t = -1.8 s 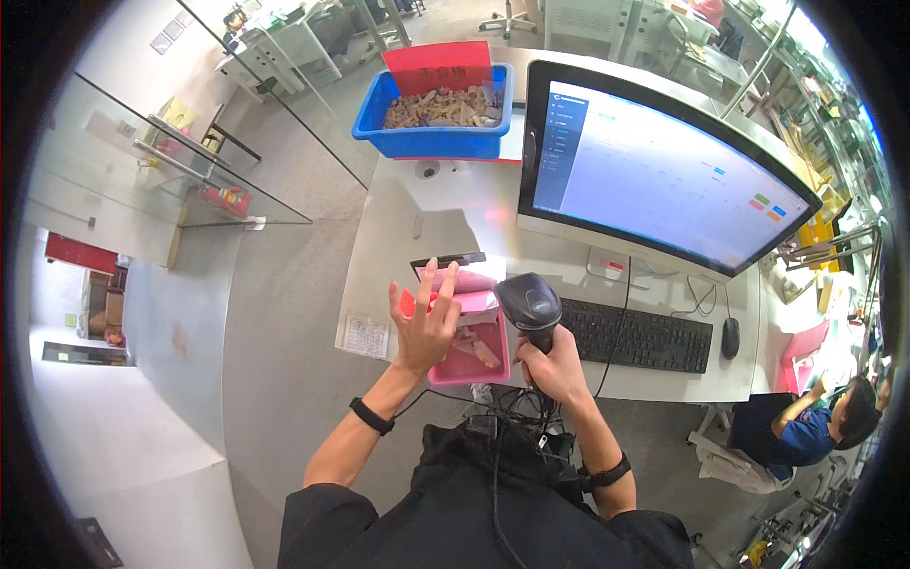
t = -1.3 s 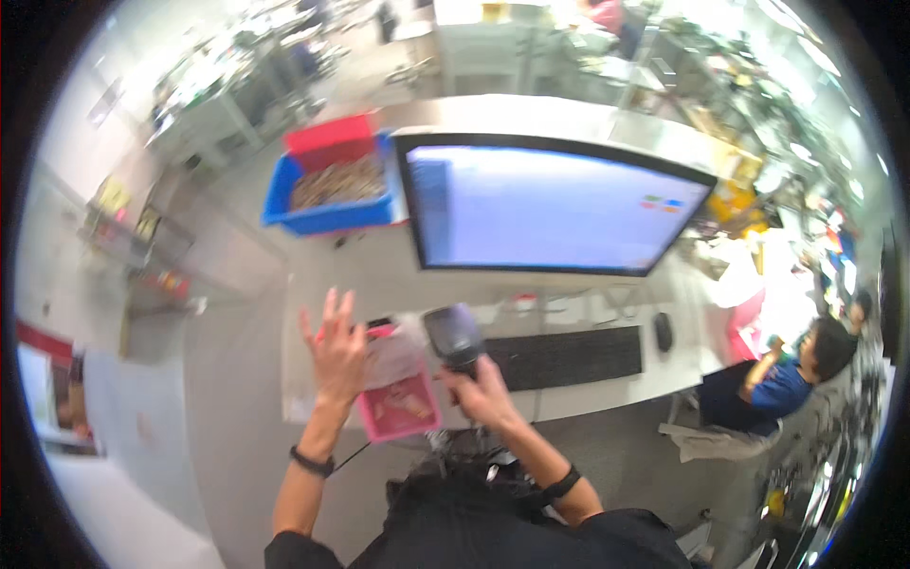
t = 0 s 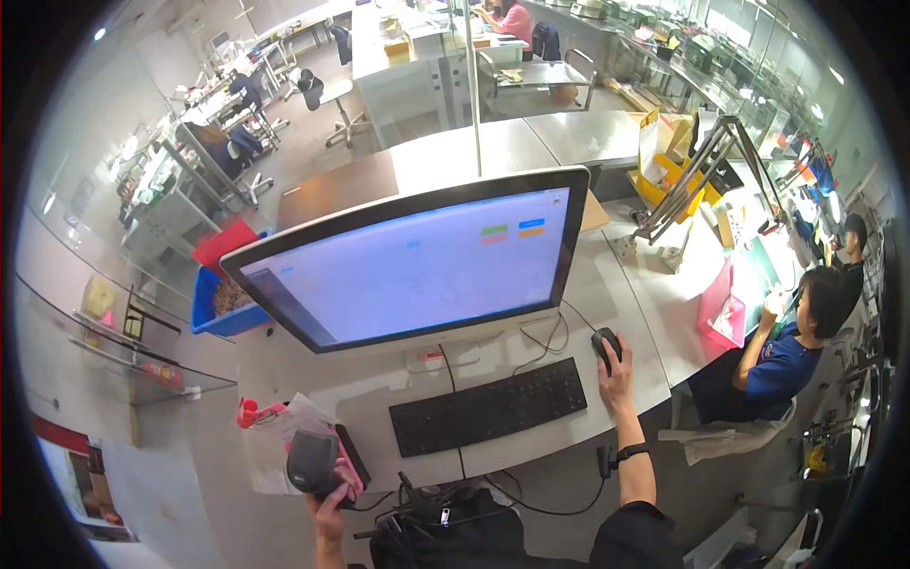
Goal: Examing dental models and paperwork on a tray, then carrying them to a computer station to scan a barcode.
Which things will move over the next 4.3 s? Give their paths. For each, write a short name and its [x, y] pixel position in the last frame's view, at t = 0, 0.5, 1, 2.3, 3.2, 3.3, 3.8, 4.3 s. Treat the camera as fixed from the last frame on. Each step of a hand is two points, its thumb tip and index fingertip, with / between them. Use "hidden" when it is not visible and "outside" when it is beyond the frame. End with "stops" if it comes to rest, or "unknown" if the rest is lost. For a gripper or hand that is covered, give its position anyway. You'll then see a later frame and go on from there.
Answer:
black barcode scanner: [314, 468] [320, 459] [335, 436] [371, 443] [359, 441] [361, 432] stops
pink tray of dental models with clipped paperwork: [321, 444] [321, 444] [321, 444] [321, 444] [321, 444] [321, 444] [327, 463] [326, 463]
left hand: [341, 487]/[338, 462] [346, 487]/[342, 462] [344, 470]/[329, 455] [344, 436]/[302, 407] [317, 435]/[285, 412] [298, 422]/[273, 399] [299, 433]/[291, 431] [297, 433]/[286, 422]
right hand: [601, 362]/[604, 340] [601, 361]/[604, 340] [535, 379]/[543, 359] [331, 487]/[325, 476] [313, 480]/[317, 459] [309, 476]/[317, 456] [320, 473]/[325, 462] [324, 471]/[328, 462]

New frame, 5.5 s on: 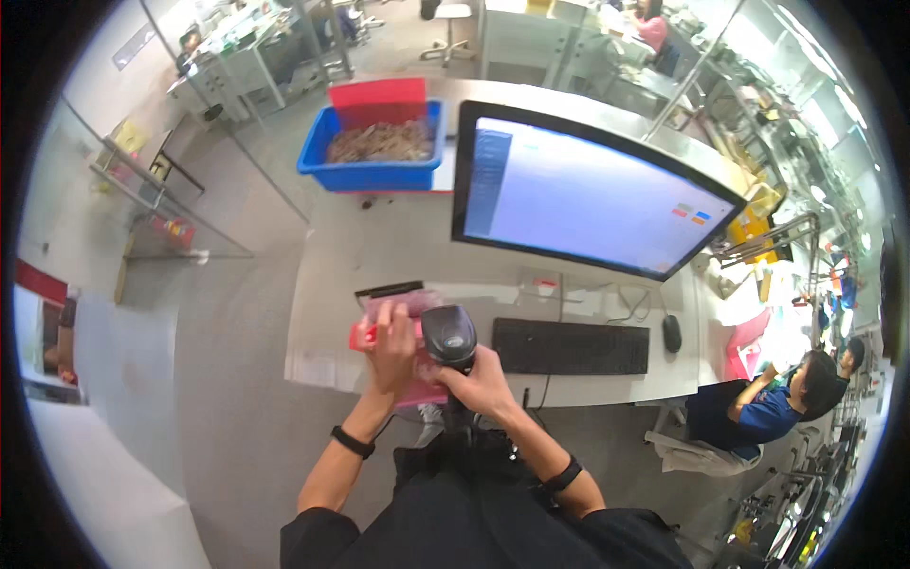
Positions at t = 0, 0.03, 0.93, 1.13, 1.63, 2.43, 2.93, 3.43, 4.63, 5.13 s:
black barcode scanner: [449, 340] [453, 336] [471, 305] [472, 313] [462, 311] [464, 321] [464, 321] [464, 321] [464, 321] hidden
pink tray of dental models with clipped paperwork: [414, 360] [411, 358] [418, 352] [411, 355] [387, 342] [354, 343] [360, 342] [358, 340] [365, 395] [698, 517]
left hand: [407, 333]/[402, 319] [405, 327]/[400, 312] [393, 381]/[386, 384] [375, 378]/[374, 384] [365, 380]/[358, 375] [340, 378]/[339, 368] [348, 379]/[342, 364] [344, 381]/[341, 377] [375, 420]/[375, 428] [702, 526]/[685, 522]
right hand: [436, 368]/[440, 360] [440, 361]/[445, 353] [453, 321]/[485, 305] [457, 341]/[485, 316] [453, 341]/[480, 312] [653, 352]/[663, 331] [654, 352]/[662, 332] [649, 347]/[662, 325] [602, 563]/[610, 559] outside

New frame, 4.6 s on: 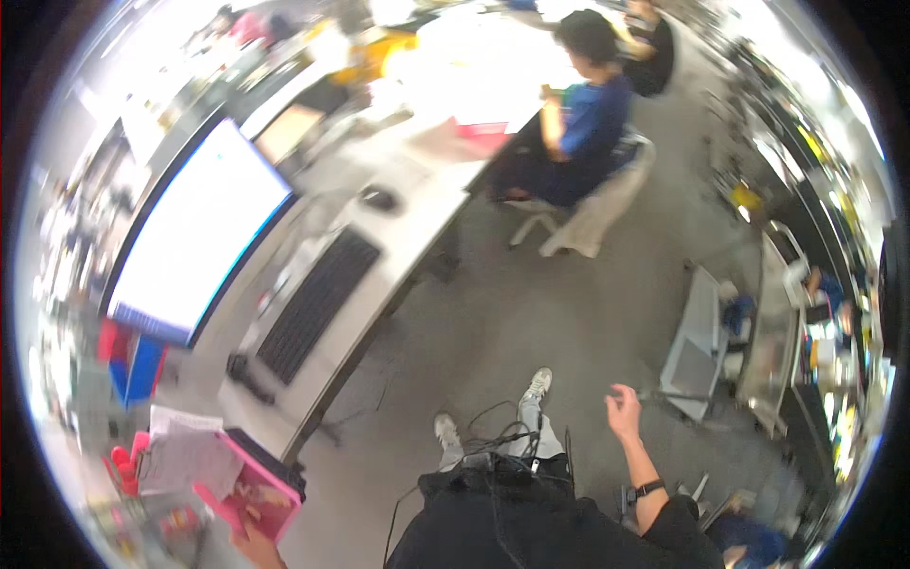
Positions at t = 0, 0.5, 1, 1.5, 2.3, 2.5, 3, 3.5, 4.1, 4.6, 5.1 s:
pink tray of dental models with clipped paperwork: [227, 481] [650, 266] [769, 233] [770, 184] [749, 83] [746, 78] [732, 49] [716, 30] [712, 25] [706, 16] [701, 14]
left hand: [237, 489]/[249, 495] [646, 273]/[624, 290] [764, 222]/[753, 229] [752, 132]/[746, 135] [722, 80]/[718, 81] [714, 66]/[711, 68] [678, 64]/[675, 67] [668, 47]/[664, 48] [667, 35]/[665, 36] [664, 23]/[662, 25] [673, 11]/[671, 12]
right hand: [613, 399]/[618, 388] [739, 329]/[733, 317] [769, 261]/[772, 256] [772, 188]/[772, 186] [756, 95]/[756, 90] [751, 85]/[751, 86] [737, 55]/[736, 55] [723, 34]/[722, 34] [715, 27]/[715, 28] [708, 17]/[709, 18] [704, 15]/[705, 16]

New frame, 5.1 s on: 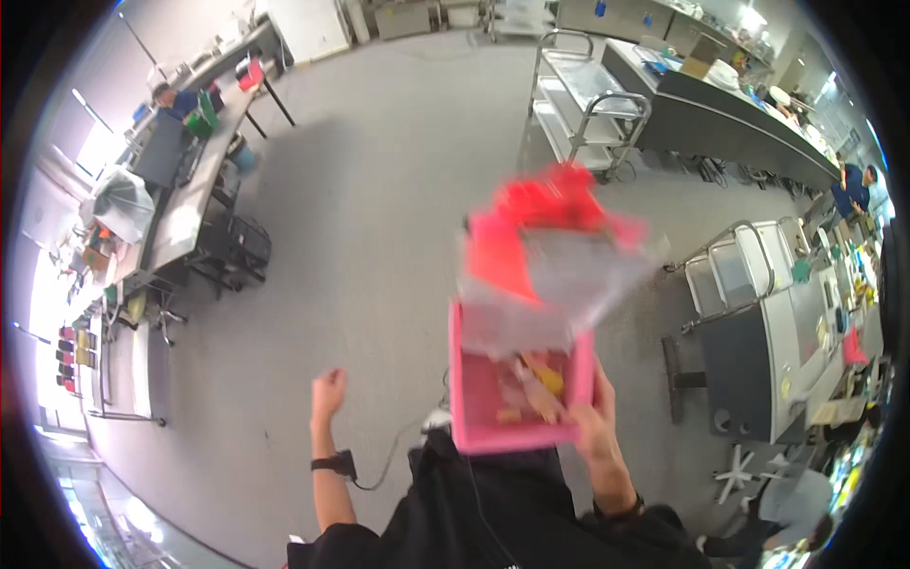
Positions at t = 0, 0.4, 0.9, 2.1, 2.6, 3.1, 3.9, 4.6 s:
pink tray of dental models with clipped paperwork: [526, 346] [459, 128] [471, 46] outside outside outside [681, 17] [717, 34]
left hand: [347, 372]/[346, 373] [336, 163]/[339, 164] [447, 21]/[450, 13] outside outside outside [676, 7]/[677, 8] [711, 28]/[710, 27]
right hand: [569, 416]/[572, 348] [496, 150]/[490, 129] [486, 51]/[489, 49] outside outside outside/[639, 2] [683, 17]/[685, 21] [717, 37]/[719, 41]

